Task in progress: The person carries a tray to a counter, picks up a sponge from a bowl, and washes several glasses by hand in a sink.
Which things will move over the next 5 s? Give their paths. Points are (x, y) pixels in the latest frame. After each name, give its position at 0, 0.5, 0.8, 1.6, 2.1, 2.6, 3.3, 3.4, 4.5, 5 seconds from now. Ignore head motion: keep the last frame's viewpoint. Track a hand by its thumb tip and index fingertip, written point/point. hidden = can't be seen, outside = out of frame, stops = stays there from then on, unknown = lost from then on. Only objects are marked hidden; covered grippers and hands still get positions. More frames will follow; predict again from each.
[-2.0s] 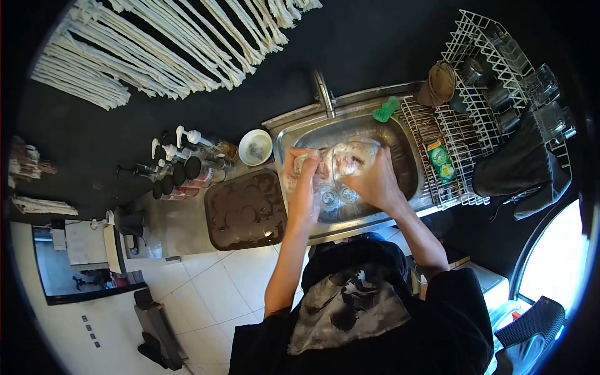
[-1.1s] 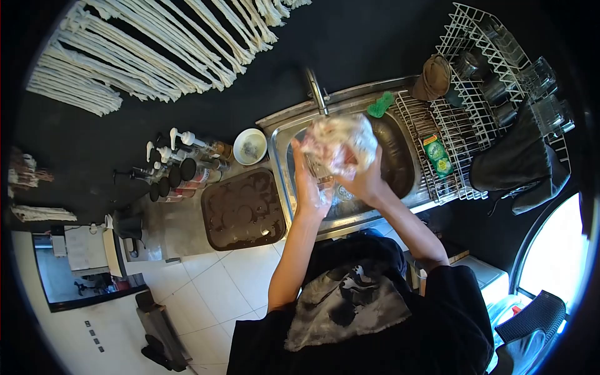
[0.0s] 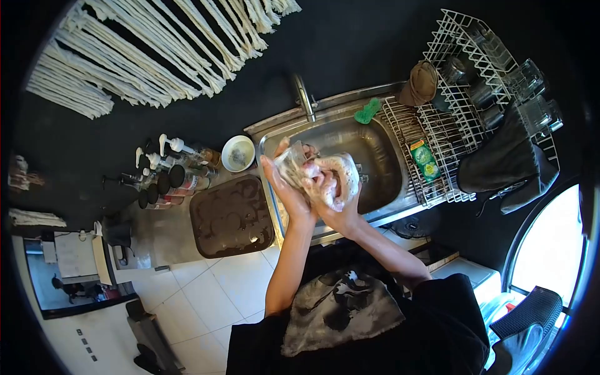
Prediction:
pink soapy sponge: (321, 175) (323, 152) (314, 148) (296, 140) (305, 149) (299, 167) (336, 157) (332, 172) (363, 194) (369, 187)
clear ribbed drinking glass: (294, 164) (308, 164) (302, 167) (298, 171) (296, 169) (298, 165) (300, 159) (313, 157) (350, 193) (349, 195)
left hand: (262, 161)/(290, 142) (279, 167)/(298, 146) (287, 163)/(280, 137) (275, 160)/(280, 139) (275, 161)/(296, 141) (281, 163)/(295, 151) (273, 149)/(287, 141) (291, 144)/(301, 136) (338, 201)/(339, 198) (334, 206)/(334, 204)
right hand: (309, 176)/(318, 162) (302, 173)/(316, 147) (305, 166)/(308, 150) (285, 158)/(292, 143) (295, 154)/(297, 143) (290, 182)/(289, 165) (331, 152)/(330, 137) (321, 169)/(318, 154) (351, 199)/(359, 191) (354, 191)/(361, 183)

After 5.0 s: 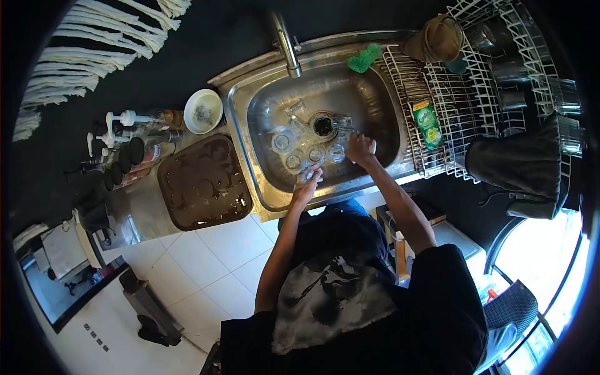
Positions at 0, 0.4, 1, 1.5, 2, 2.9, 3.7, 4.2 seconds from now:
pink soapy sponge: (361, 146) (315, 124) (315, 131) (312, 108) (301, 119) (314, 115) (373, 123) (329, 103)
small clear glass: (296, 110) (296, 110) (294, 129) (291, 130) (272, 125) (278, 110) (266, 107) (299, 126)
left hand: (320, 170)/(319, 165) (308, 171)/(309, 165) (290, 147)/(282, 142) (275, 120)/(284, 117) (261, 110)/(267, 111) (285, 102)/(271, 75) (227, 112)/(255, 80) (291, 112)/(313, 97)
right hand: (343, 150)/(350, 140) (300, 132)/(307, 119) (306, 143)/(315, 128) (317, 117)/(327, 92) (320, 129)/(315, 107) (325, 125)/(325, 111) (374, 128)/(385, 120) (306, 120)/(303, 82)

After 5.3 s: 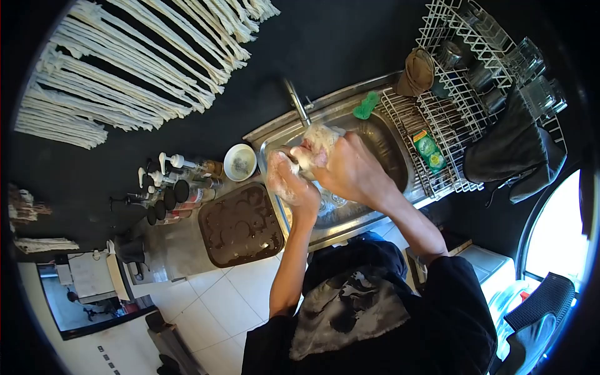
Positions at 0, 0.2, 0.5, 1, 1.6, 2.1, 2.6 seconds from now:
pink soapy sponge: (314, 145) (319, 141) (303, 173) (320, 135) (320, 139) (321, 159) (332, 154)
small clear glass: (292, 162) (297, 155) (298, 161) (300, 170) (301, 153) (312, 178) hidden
left hand: (284, 153)/(289, 148) (285, 152)/(290, 145) (298, 158)/(303, 147) (292, 166)/(286, 154) (289, 139)/(298, 139) (306, 162)/(314, 179) (295, 192)/(300, 191)
right hand: (312, 151)/(310, 148) (310, 144)/(316, 142) (295, 190)/(290, 178) (321, 119)/(312, 115) (306, 157)/(306, 138) (310, 176)/(314, 158) (331, 158)/(338, 151)

